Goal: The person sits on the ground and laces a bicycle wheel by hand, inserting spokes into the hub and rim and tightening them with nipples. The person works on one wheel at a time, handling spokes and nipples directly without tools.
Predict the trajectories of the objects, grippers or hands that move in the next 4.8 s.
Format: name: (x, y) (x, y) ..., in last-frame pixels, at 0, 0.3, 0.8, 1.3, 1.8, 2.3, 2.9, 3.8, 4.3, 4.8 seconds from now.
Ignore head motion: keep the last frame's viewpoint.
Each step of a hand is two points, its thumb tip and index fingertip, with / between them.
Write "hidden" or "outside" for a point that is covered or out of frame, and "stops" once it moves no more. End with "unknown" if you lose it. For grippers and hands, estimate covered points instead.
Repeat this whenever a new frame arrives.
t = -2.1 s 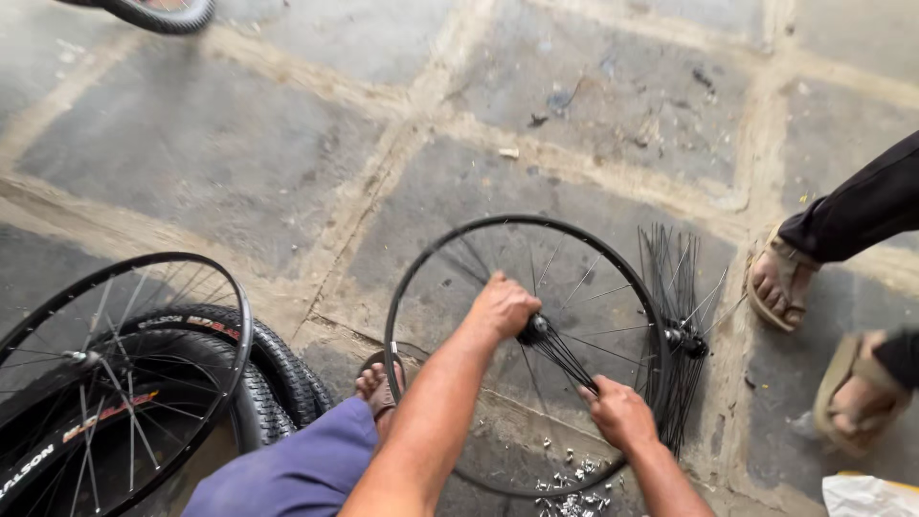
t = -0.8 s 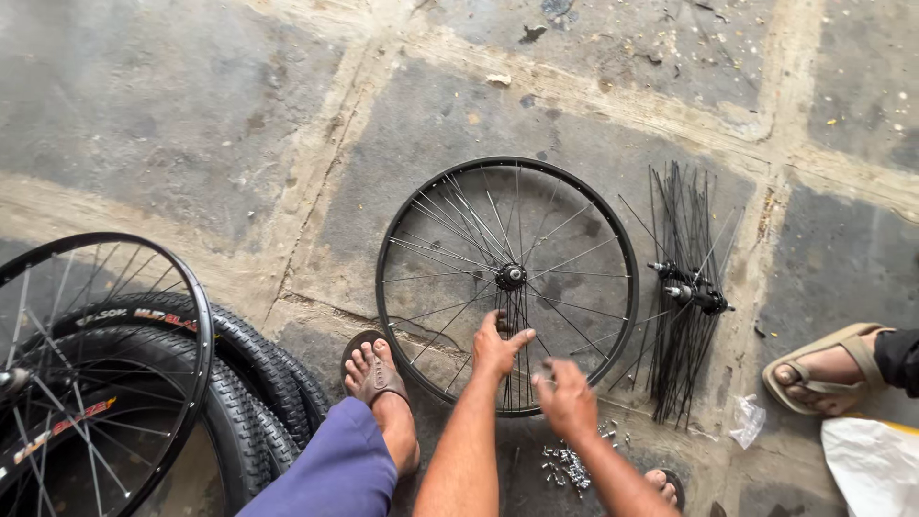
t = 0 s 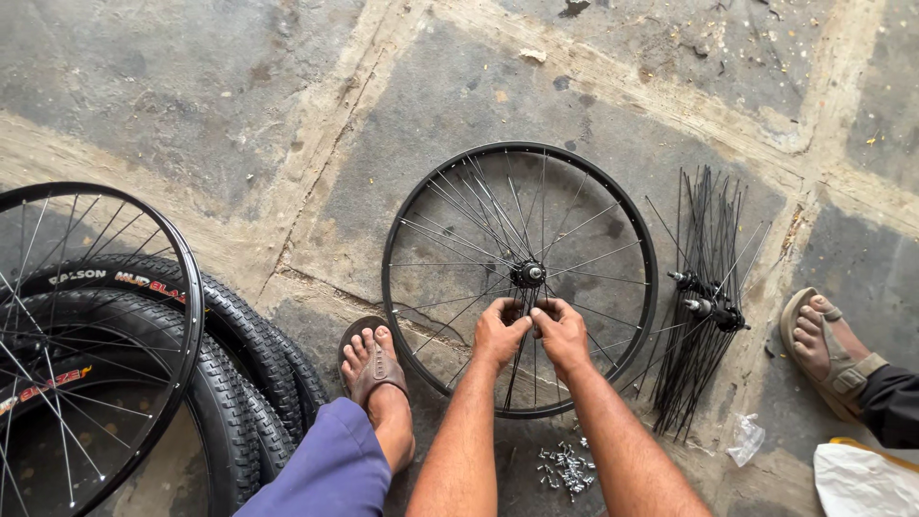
left hand: (535, 312)/(524, 297) (538, 312)/(530, 303) (531, 309)/(523, 300) (547, 304)/(525, 289) (541, 311)/(529, 293) (542, 308)/(531, 296) (521, 303)/(518, 289) (516, 317)/(492, 302) (480, 313)/(477, 290) (534, 312)/(521, 314)
right hand: (524, 297)/(527, 288) (530, 306)/(531, 298) (528, 321)/(535, 310) (525, 327)/(526, 324) (531, 332)/(540, 321) (532, 323)/(531, 319) (534, 326)/(530, 320) (554, 339)/(561, 357) (509, 358)/(511, 376) (525, 357)/(514, 376)

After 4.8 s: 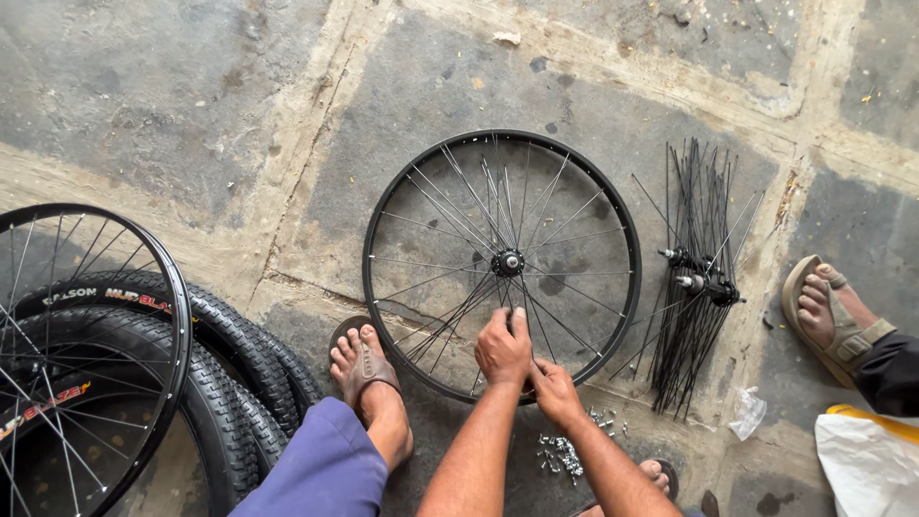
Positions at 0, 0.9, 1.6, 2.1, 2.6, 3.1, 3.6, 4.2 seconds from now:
left hand: (521, 299)/(509, 302) (539, 337)/(525, 332) (540, 336)/(523, 329) (542, 337)/(523, 332) (542, 337)/(522, 334) (546, 339)/(527, 332) (554, 340)/(536, 318) (568, 356)/(552, 343)
right hand: (514, 346)/(505, 364) (583, 354)/(591, 351) (588, 351)/(593, 349) (588, 353)/(595, 351) (586, 355)/(593, 353) (594, 370)/(605, 362) (575, 473)/(534, 436) (566, 446)/(554, 417)

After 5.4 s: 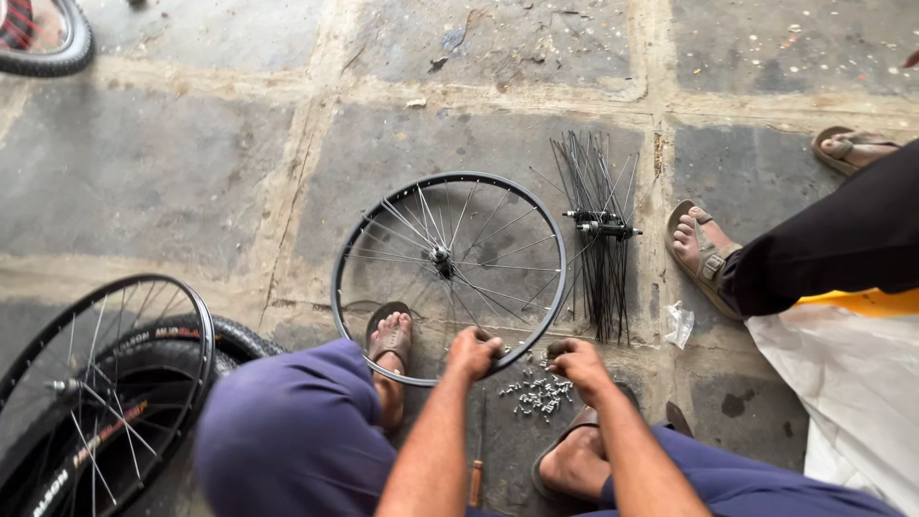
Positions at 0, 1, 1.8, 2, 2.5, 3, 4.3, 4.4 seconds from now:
right hand: (541, 351)/(534, 342) (554, 348)/(554, 342) (547, 349)/(550, 346) (544, 349)/(547, 343) (540, 350)/(542, 344) (537, 353)/(537, 349) (547, 354)/(548, 349) (547, 356)/(548, 351)

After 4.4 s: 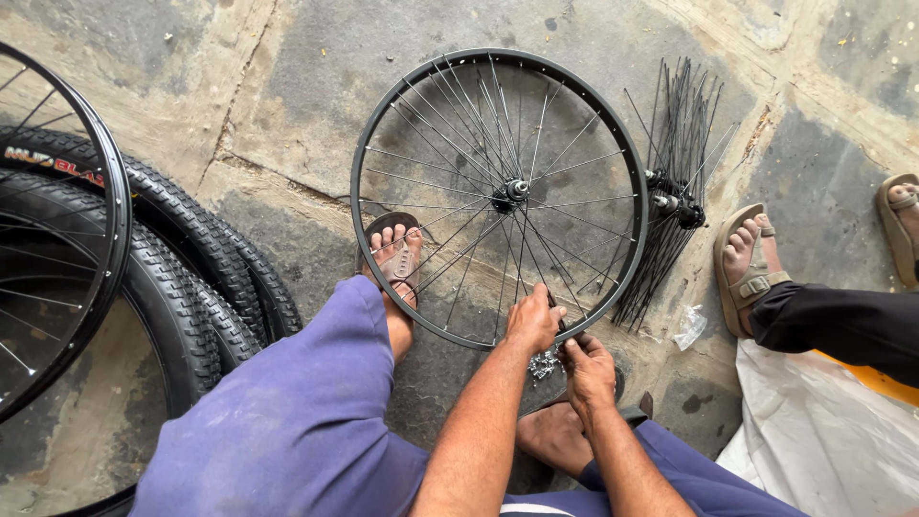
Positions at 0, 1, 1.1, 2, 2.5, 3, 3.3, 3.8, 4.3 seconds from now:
left hand: (576, 297)/(551, 288) (577, 296)/(550, 286) (576, 296)/(549, 286) (572, 298)/(547, 290) (574, 298)/(549, 290) (572, 299)/(547, 290) (570, 295)/(559, 296) (571, 331)/(560, 313) (569, 326)/(557, 313)
right hand: (564, 324)/(564, 317) (564, 324)/(562, 320) (563, 323)/(562, 320) (563, 327)/(561, 323) (561, 325)/(558, 321) (559, 326)/(558, 319) (553, 321)/(553, 312) (545, 309)/(547, 298) (543, 311)/(545, 304)

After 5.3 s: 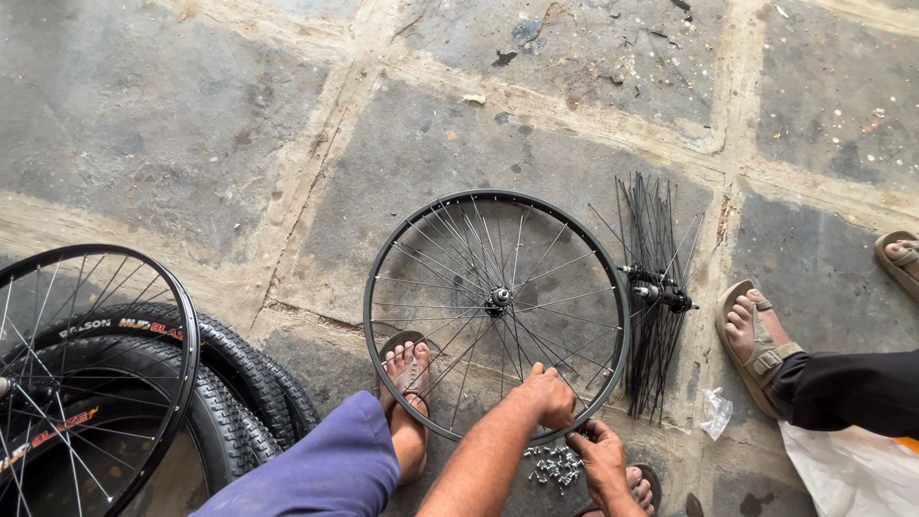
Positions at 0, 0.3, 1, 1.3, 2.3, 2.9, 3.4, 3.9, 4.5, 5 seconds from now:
left hand: (577, 428)/(569, 419) (576, 425)/(570, 419) (573, 421)/(568, 415) (576, 418)/(567, 416) (570, 364)/(559, 362) (557, 391)/(529, 379) (586, 391)/(576, 381) (585, 369)/(570, 357) (574, 378)/(560, 368) (575, 379)/(559, 369)
right hand: (561, 423)/(563, 410) (562, 426)/(565, 413) (561, 422)/(563, 411) (561, 422)/(563, 411) (576, 411)/(569, 403) (562, 397)/(571, 396) (593, 345)/(595, 337) (608, 411)/(605, 403) (581, 409)/(583, 398) (571, 401)/(573, 390)

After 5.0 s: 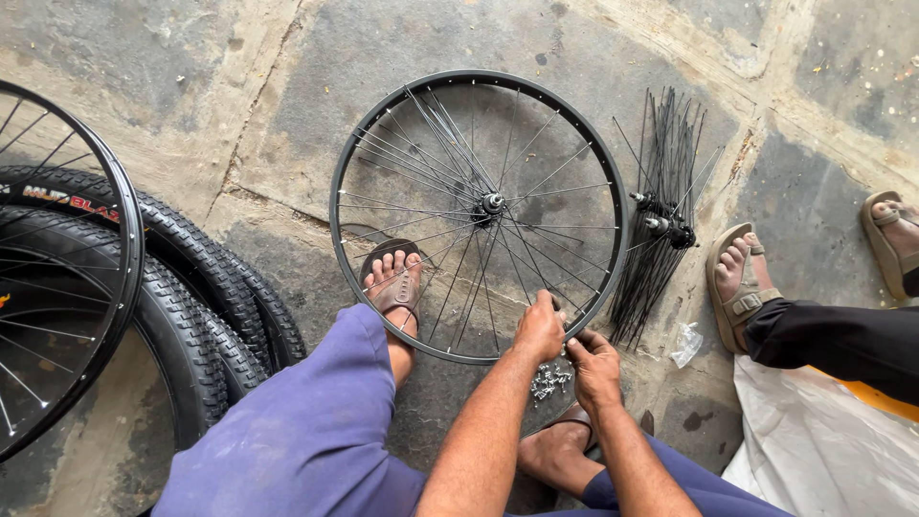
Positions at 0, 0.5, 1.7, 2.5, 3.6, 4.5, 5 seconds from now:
left hand: (574, 300)/(557, 288) (572, 301)/(559, 293) (573, 319)/(566, 297) (565, 314)/(566, 296) (579, 319)/(561, 290) stops

